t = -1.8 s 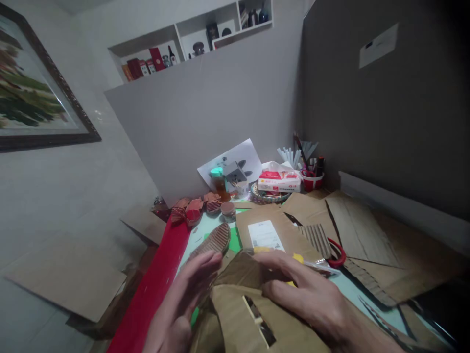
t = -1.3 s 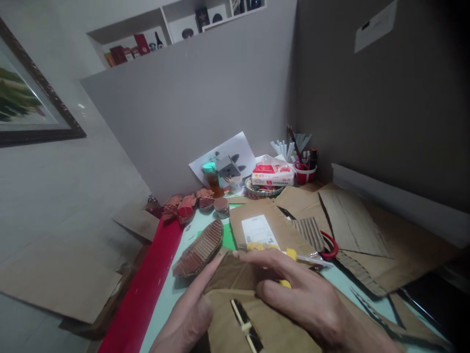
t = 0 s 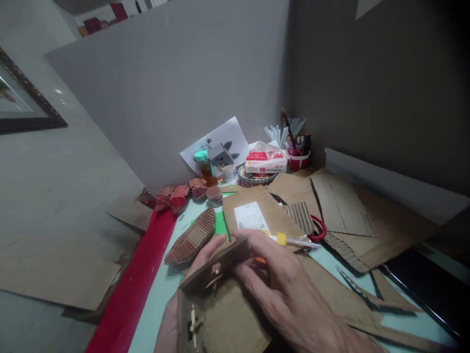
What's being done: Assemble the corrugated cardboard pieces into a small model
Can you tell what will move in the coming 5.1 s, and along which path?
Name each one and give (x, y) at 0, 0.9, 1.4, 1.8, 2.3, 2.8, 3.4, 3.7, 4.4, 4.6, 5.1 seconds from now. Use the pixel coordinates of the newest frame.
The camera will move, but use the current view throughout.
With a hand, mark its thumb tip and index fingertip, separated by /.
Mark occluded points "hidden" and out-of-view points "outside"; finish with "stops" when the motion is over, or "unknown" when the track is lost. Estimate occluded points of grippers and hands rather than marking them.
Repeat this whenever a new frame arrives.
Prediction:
corrugated cardboard house model: (220, 304) (234, 297) (201, 265) (215, 266) (223, 273) (235, 290) (234, 296) (231, 293) (228, 297) (221, 298) (230, 262)
right hand: (240, 260)/(229, 259) (252, 244)/(238, 228) (250, 270)/(239, 223) (245, 257)/(229, 239) (246, 254)/(246, 268) (248, 259)/(250, 273) (258, 286)/(223, 258) (257, 266)/(231, 249) (260, 278)/(226, 265) (261, 290)/(219, 266) (258, 253)/(231, 245)

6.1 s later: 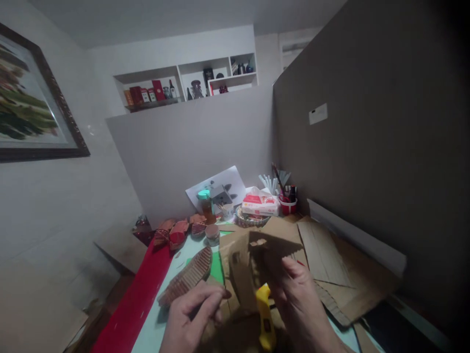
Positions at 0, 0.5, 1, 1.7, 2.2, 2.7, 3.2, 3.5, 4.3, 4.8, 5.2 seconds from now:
corrugated cardboard house model: (253, 267) (287, 227) (249, 264) (225, 282) (219, 279) (227, 278) (232, 286) (238, 297) (232, 268) (233, 269) (234, 273)
right hand: (259, 256)/(250, 247) (295, 234)/(284, 228) (261, 271)/(239, 268) (230, 296)/(229, 300) (224, 293)/(231, 324) (216, 299)/(218, 318) (212, 329)/(205, 313) (243, 339)/outside (246, 277)/(224, 277) (249, 277)/(229, 280) (238, 288)/(231, 297)

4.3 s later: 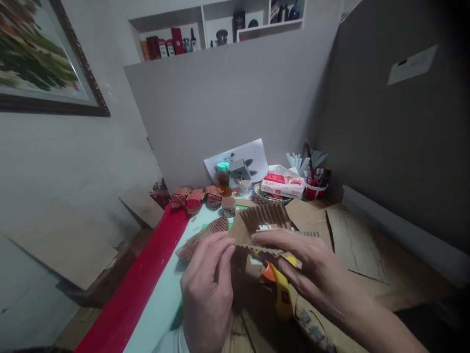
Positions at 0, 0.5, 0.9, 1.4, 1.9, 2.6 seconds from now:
corrugated cardboard house model: (261, 240) (257, 241) (258, 245) (264, 247) (270, 243) (255, 270)
left hand: (226, 248)/(235, 247) (245, 253)/(241, 245) (247, 257)/(240, 242) (243, 260)/(247, 258) (249, 267)/(252, 266) (241, 246)/(241, 234)
right hand: (275, 251)/(252, 247) (277, 252)/(255, 250) (262, 259)/(255, 266) (270, 259)/(266, 264) (269, 254)/(266, 263) (269, 276)/(271, 299)

